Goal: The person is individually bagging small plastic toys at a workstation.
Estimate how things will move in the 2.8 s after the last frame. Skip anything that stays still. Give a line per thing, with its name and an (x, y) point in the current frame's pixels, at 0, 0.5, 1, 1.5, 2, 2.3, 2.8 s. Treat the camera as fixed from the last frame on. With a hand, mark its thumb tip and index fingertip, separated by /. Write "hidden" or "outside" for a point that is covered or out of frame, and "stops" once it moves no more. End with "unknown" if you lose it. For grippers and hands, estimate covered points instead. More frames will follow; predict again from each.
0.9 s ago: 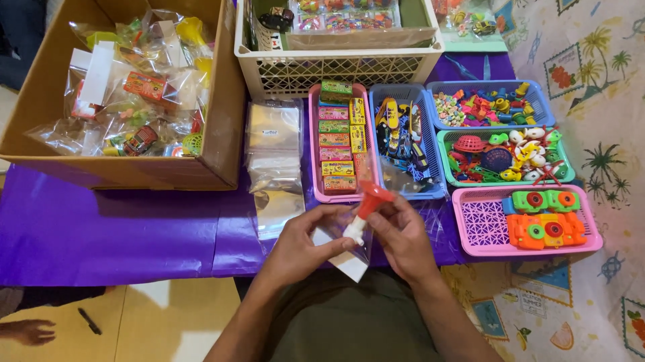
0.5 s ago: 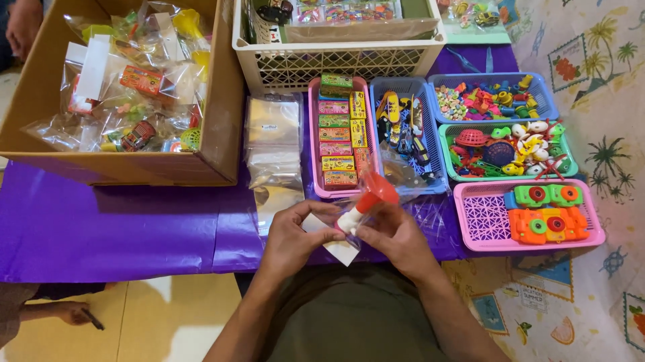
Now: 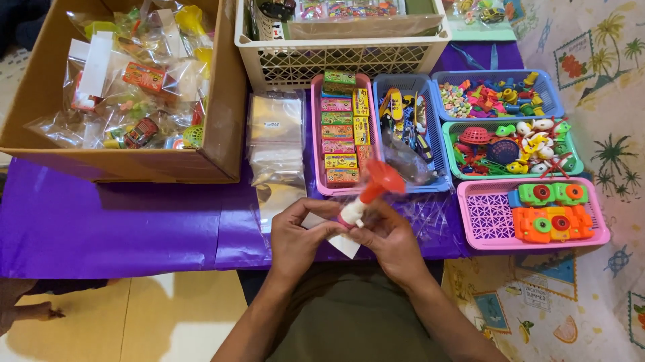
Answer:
red and white toy horn: (370, 193) (372, 196) (370, 194) (334, 204) (332, 230) (333, 249) (344, 235)
clear plastic bag with white header: (363, 205) (368, 202) (371, 196) (336, 217) (332, 222) (335, 237) (339, 231)
left hand: (350, 225)/(336, 200) (355, 229)/(340, 210) (354, 230)/(339, 215) (308, 187)/(311, 177) (328, 197)/(325, 194) (328, 202)/(329, 207) (342, 247)/(346, 195)
right hand: (351, 231)/(359, 215) (354, 231)/(366, 223) (356, 232)/(366, 219) (349, 240)/(348, 219) (360, 225)/(362, 199) (348, 233)/(347, 211) (346, 241)/(342, 213)

